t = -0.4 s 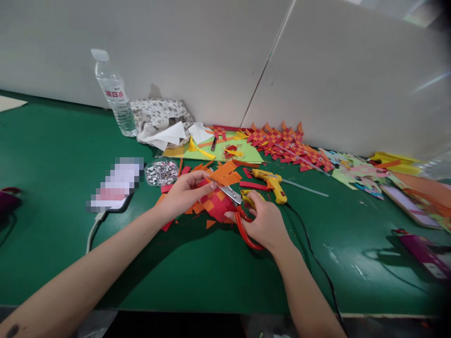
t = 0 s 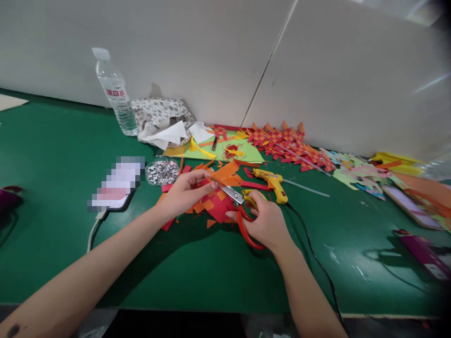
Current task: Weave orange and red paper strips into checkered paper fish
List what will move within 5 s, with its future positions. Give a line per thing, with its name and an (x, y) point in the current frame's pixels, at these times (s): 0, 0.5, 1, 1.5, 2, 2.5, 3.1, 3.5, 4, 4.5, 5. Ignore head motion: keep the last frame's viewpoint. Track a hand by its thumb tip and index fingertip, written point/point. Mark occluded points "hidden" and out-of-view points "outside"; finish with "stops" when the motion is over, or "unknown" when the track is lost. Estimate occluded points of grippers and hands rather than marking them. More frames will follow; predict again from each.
scissors with red and yellow handles: (240, 202) (240, 202) (240, 201) (240, 200) (244, 198) (267, 186) (254, 192) (289, 186) (256, 193) (238, 199) (238, 199)
orange and red woven paper fish: (220, 195) (219, 195) (219, 196) (219, 196) (216, 191) (219, 202) (221, 212) (225, 206) (217, 189) stops
left hand: (218, 185)/(219, 183) (219, 185)/(218, 186) (219, 185)/(218, 184) (218, 185)/(218, 186) (216, 179)/(214, 180) (220, 192)/(214, 196) (227, 202)/(218, 203) (226, 200)/(219, 200) (216, 183)/(212, 179) (215, 180)/(212, 175) (218, 183)/(214, 178)
right hand: (230, 213)/(246, 205) (230, 212)/(246, 205) (230, 213)/(247, 207) (230, 211)/(248, 207) (232, 208)/(248, 203) (243, 196)/(260, 196) (228, 210)/(244, 197) (255, 191)/(270, 190) (238, 202)/(252, 202) (227, 207)/(243, 203) (226, 209)/(242, 202)

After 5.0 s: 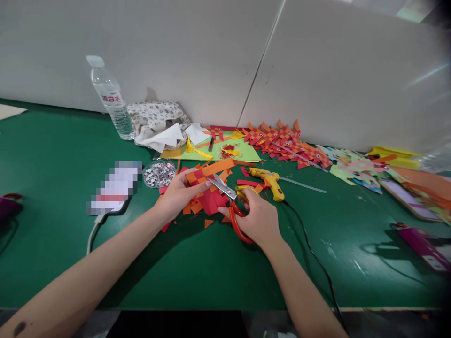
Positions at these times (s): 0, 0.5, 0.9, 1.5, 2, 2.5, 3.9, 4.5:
scissors with red and yellow handles: (234, 198) (233, 199) (234, 200) (235, 200) (236, 200) (237, 203) (254, 190) (233, 197)
orange and red woven paper fish: (211, 186) (211, 187) (212, 186) (211, 186) (211, 186) (212, 186) (207, 175) (196, 168)
left hand: (213, 183)/(209, 179) (214, 184)/(208, 178) (214, 186)/(210, 181) (214, 186)/(213, 180) (214, 183)/(213, 180) (215, 185)/(213, 185) (205, 176)/(205, 172) (200, 173)/(194, 170)
right hand: (223, 208)/(239, 201) (222, 210)/(237, 202) (221, 211)/(239, 206) (221, 211)/(243, 210) (223, 209)/(242, 208) (224, 212)/(246, 214) (241, 192)/(251, 199) (223, 206)/(242, 210)

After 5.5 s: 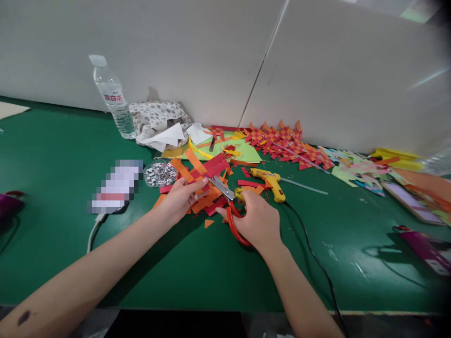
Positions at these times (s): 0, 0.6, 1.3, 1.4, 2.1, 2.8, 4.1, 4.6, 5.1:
scissors with red and yellow handles: (233, 198) (232, 198) (232, 199) (232, 199) (232, 200) (233, 199) (256, 189) (288, 188) (256, 193)
orange and red woven paper fish: (202, 178) (204, 181) (204, 181) (204, 181) (205, 183) (205, 184) (218, 199) (214, 192) (219, 202)
left hand: (208, 179)/(206, 178) (211, 183)/(210, 178) (212, 183)/(211, 179) (212, 183)/(211, 179) (213, 184)/(211, 179) (210, 179)/(212, 178) (225, 205)/(220, 201) (220, 192)/(218, 187) (226, 205)/(220, 198)
right hand: (223, 207)/(242, 206) (222, 207)/(241, 206) (221, 208)/(241, 208) (221, 208)/(241, 207) (222, 210)/(241, 210) (221, 209)/(242, 213) (232, 197)/(247, 197) (259, 186)/(267, 194) (226, 205)/(245, 199)

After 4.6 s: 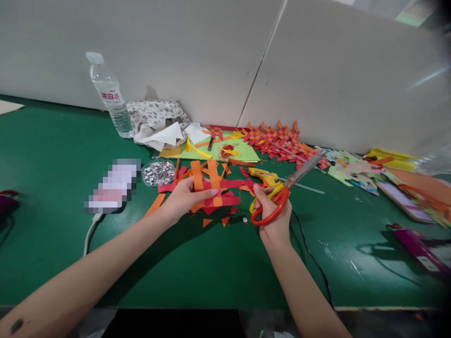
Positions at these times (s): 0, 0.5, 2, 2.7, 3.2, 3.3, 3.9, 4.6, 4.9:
scissors with red and yellow handles: (285, 187) (255, 192) (250, 192) (272, 188) (251, 192) (243, 194) (231, 196) stops
orange and red woven paper fish: (212, 191) (217, 201) (216, 217) (218, 217) (204, 191) (202, 188) (206, 191) stops
left hand: (219, 191)/(216, 186) (225, 204)/(218, 197) (227, 213)/(223, 217) (228, 214)/(223, 219) (212, 180)/(208, 180) (209, 177)/(205, 178) (212, 179)/(210, 182) stops
right hand: (257, 185)/(265, 193) (225, 204)/(244, 198) (227, 203)/(241, 199) (245, 188)/(257, 194) (236, 196)/(248, 200) (232, 198)/(244, 200) (223, 205)/(236, 205) stops

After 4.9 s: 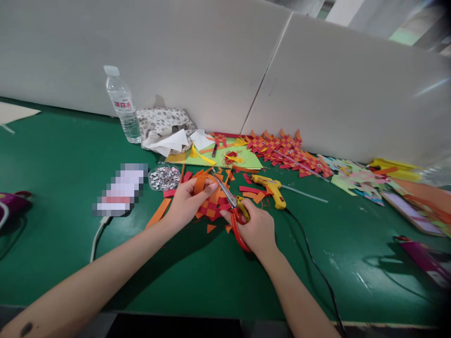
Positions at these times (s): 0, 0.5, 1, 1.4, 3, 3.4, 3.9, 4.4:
scissors with red and yellow handles: (235, 204) (235, 203) (235, 204) (236, 205) (235, 205) (235, 205) (244, 201) (245, 200)
right hand: (226, 210)/(238, 212) (225, 209)/(238, 213) (226, 209)/(239, 214) (226, 211)/(239, 214) (226, 213)/(239, 215) (226, 213)/(239, 215) (234, 206)/(248, 213) (234, 206)/(247, 212)

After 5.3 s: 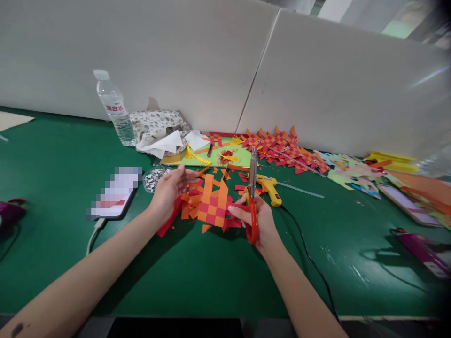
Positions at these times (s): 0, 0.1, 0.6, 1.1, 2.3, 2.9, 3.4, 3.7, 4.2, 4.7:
scissors with red and yellow handles: (252, 196) (254, 196) (262, 193) (266, 194) (270, 189) (255, 196) (247, 199) (241, 202) (230, 203) (228, 206)
orange and red woven paper fish: (215, 205) (216, 204) (211, 197) (212, 198) (226, 191) (213, 189) (204, 172) (179, 154) (194, 160) (204, 167)
left hand: (186, 166)/(193, 173) (201, 178)/(203, 177) (204, 181)/(202, 183) (206, 182)/(203, 185) (201, 195)/(215, 186) (230, 215)/(227, 203) (213, 189)/(212, 192) (191, 169)/(187, 167) (203, 183)/(200, 181) (209, 191)/(209, 187)
right hand: (230, 209)/(243, 202) (231, 207)/(244, 202) (239, 198)/(250, 197) (242, 197)/(254, 196) (244, 197)/(255, 198) (229, 207)/(244, 202) (226, 208)/(238, 205) (225, 210)/(236, 207) (222, 214)/(232, 210) (220, 216)/(230, 210)

